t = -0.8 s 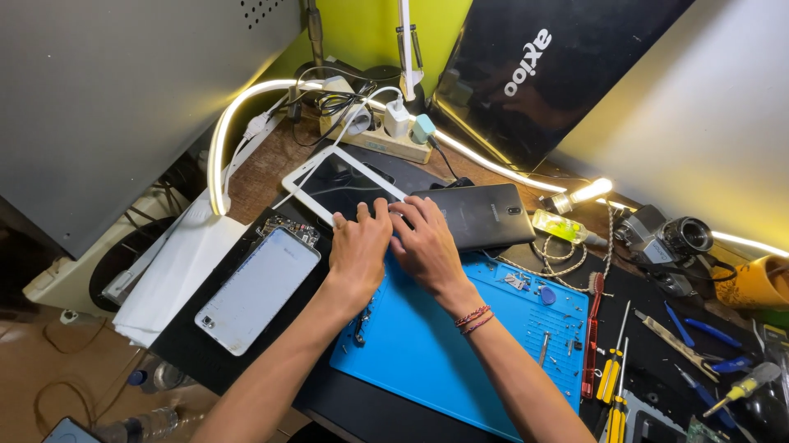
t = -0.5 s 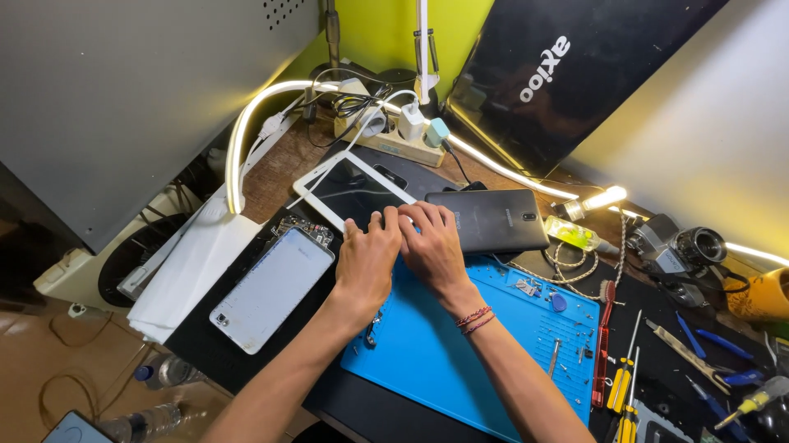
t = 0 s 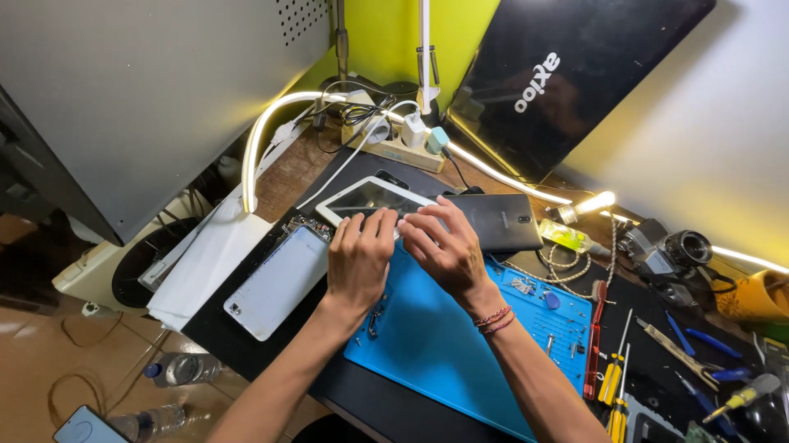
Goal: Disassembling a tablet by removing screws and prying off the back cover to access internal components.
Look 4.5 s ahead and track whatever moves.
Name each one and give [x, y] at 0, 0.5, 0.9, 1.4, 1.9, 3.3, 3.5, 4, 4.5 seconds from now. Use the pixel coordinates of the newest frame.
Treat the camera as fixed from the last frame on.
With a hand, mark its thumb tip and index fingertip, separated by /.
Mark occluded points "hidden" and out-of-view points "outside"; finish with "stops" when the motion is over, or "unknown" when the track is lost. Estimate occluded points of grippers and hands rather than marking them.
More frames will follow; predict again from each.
white tablet: [382, 212] [468, 271] [467, 334] [462, 336] stops
left hand: [385, 226]/[391, 216] [460, 269]/[443, 255] [452, 320]/[427, 310] [426, 351]/[417, 316] [424, 350]/[424, 302] [462, 358]/[489, 312] [463, 358]/[489, 312] [469, 341]/[490, 311] [494, 334]/[490, 305]
right hand: [404, 224]/[400, 228] [492, 277]/[563, 211] [473, 407]/[477, 296] [464, 393]/[455, 306] [479, 378]/[478, 302] [515, 360]/[519, 321] [515, 356]/[534, 319] [607, 326]/[601, 313] [578, 326]/[578, 312]

